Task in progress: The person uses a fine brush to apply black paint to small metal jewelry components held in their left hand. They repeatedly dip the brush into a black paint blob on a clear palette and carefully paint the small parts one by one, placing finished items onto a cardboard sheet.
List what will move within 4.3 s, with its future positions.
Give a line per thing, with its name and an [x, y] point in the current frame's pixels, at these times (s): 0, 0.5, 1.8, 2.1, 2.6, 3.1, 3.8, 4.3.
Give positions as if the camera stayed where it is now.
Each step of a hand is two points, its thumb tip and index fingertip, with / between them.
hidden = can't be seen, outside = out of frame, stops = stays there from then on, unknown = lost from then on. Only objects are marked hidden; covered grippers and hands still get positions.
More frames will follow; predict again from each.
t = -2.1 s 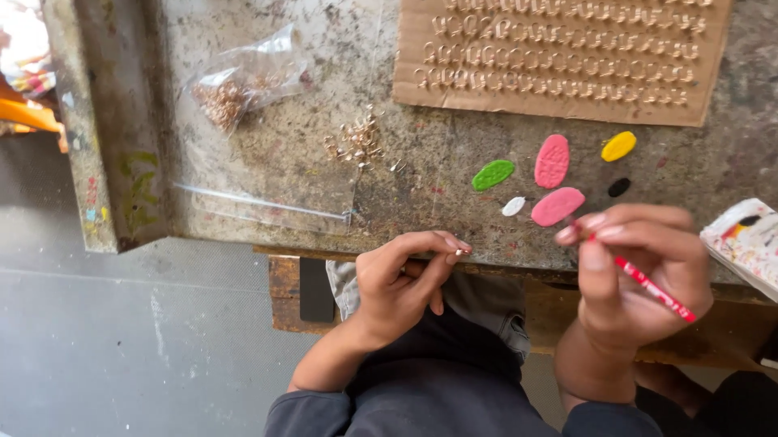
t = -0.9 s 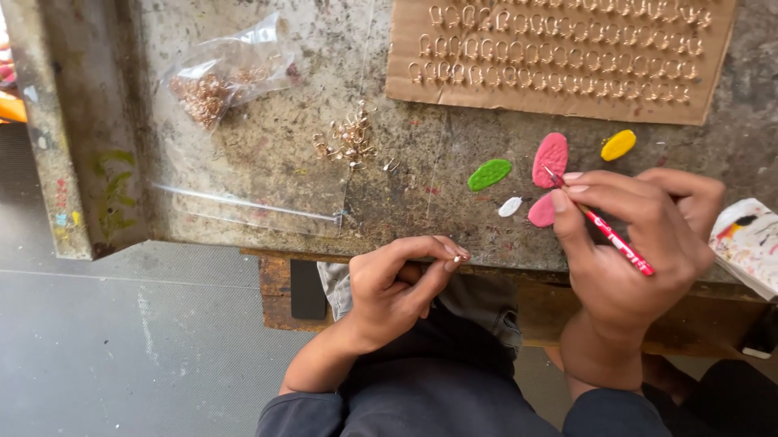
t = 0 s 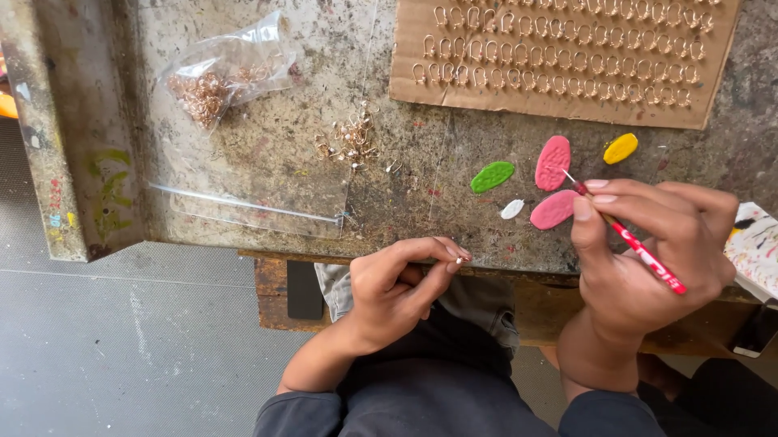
red-handled fine brush: [628, 238] [545, 303] [537, 299] stops
right hand: [585, 183]/[609, 202] [485, 275]/[503, 280] [482, 272]/[495, 275] [481, 270]/[493, 273] [480, 269]/[495, 274] [480, 270]/[494, 278] stops

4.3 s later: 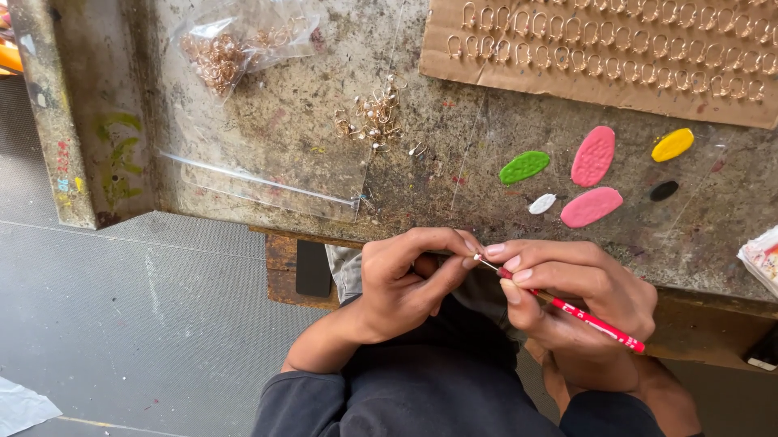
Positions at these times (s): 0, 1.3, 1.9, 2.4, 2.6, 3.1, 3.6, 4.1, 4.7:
red-handled fine brush: [566, 307] [567, 305] [539, 304] [563, 323] [738, 285] outside outside [766, 355] outside
small gold earring piece: [478, 256] [476, 265] [482, 290] [480, 291] [488, 280] [485, 269] [484, 267] [489, 278] [485, 265]
left hand: [468, 257]/[467, 254] [472, 266]/[465, 262] [474, 284]/[471, 269] [473, 286]/[468, 281] [477, 272]/[478, 274] [474, 258]/[474, 262] [470, 256]/[469, 266] [482, 266]/[480, 271] [475, 256]/[472, 263]
right hand: [505, 273]/[519, 280] [525, 275]/[515, 263] [503, 261]/[489, 273] [590, 305]/[549, 269] [721, 297]/[721, 297] outside outside [717, 305]/[723, 290] [743, 212]/[746, 215]

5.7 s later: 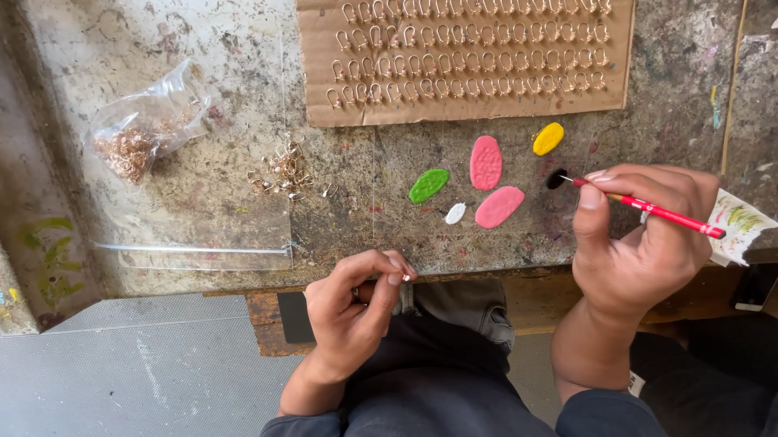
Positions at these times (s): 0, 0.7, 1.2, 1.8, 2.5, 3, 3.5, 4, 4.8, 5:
red-handled fine brush: [644, 206] [493, 310] [482, 308] [478, 308] [479, 311] [472, 317] stops
right hand: [592, 182]/[607, 184] [432, 289]/[445, 295] [427, 287]/[442, 291] [424, 290]/[438, 293] [425, 294]/[439, 296] stops

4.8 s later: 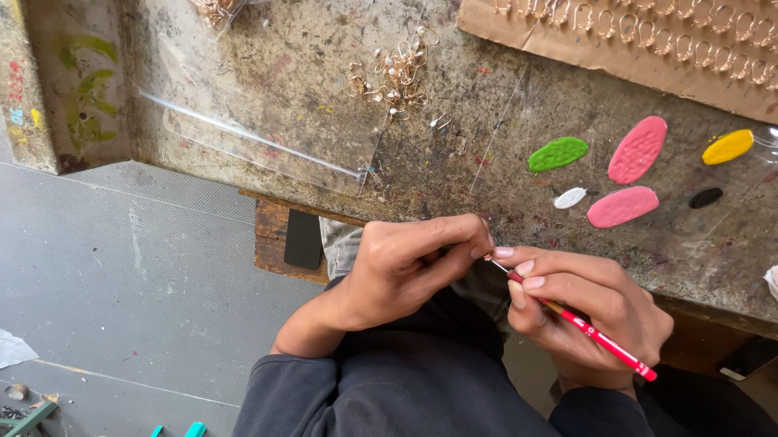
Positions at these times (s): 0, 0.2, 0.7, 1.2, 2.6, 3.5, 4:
red-handled fine brush: [575, 320] [574, 320] [573, 320] [573, 320] outside [742, 357] outside
left hand: [473, 247]/[481, 242] [473, 249]/[482, 241] [473, 247]/[480, 242] [473, 248]/[482, 241] [474, 254]/[464, 254] [476, 256]/[478, 265] [481, 253]/[486, 262]
right hand: [515, 282]/[530, 291] [513, 282]/[528, 290] [513, 282]/[528, 290] [514, 284]/[526, 289] outside [720, 309]/[730, 308] [738, 255]/[751, 265]

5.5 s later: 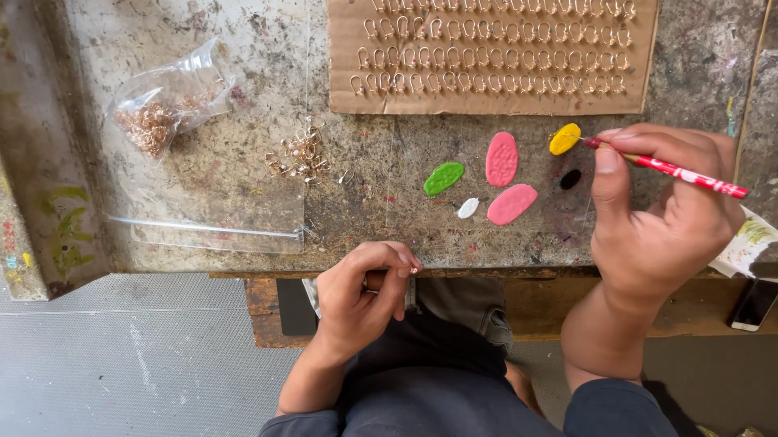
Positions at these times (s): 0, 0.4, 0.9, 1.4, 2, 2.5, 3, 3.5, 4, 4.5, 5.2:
red-handled fine brush: [663, 166] [573, 279] [482, 303] [474, 301] stops
right hand: [610, 135]/[620, 144] [512, 272]/[518, 262] [430, 280]/[442, 286] stops

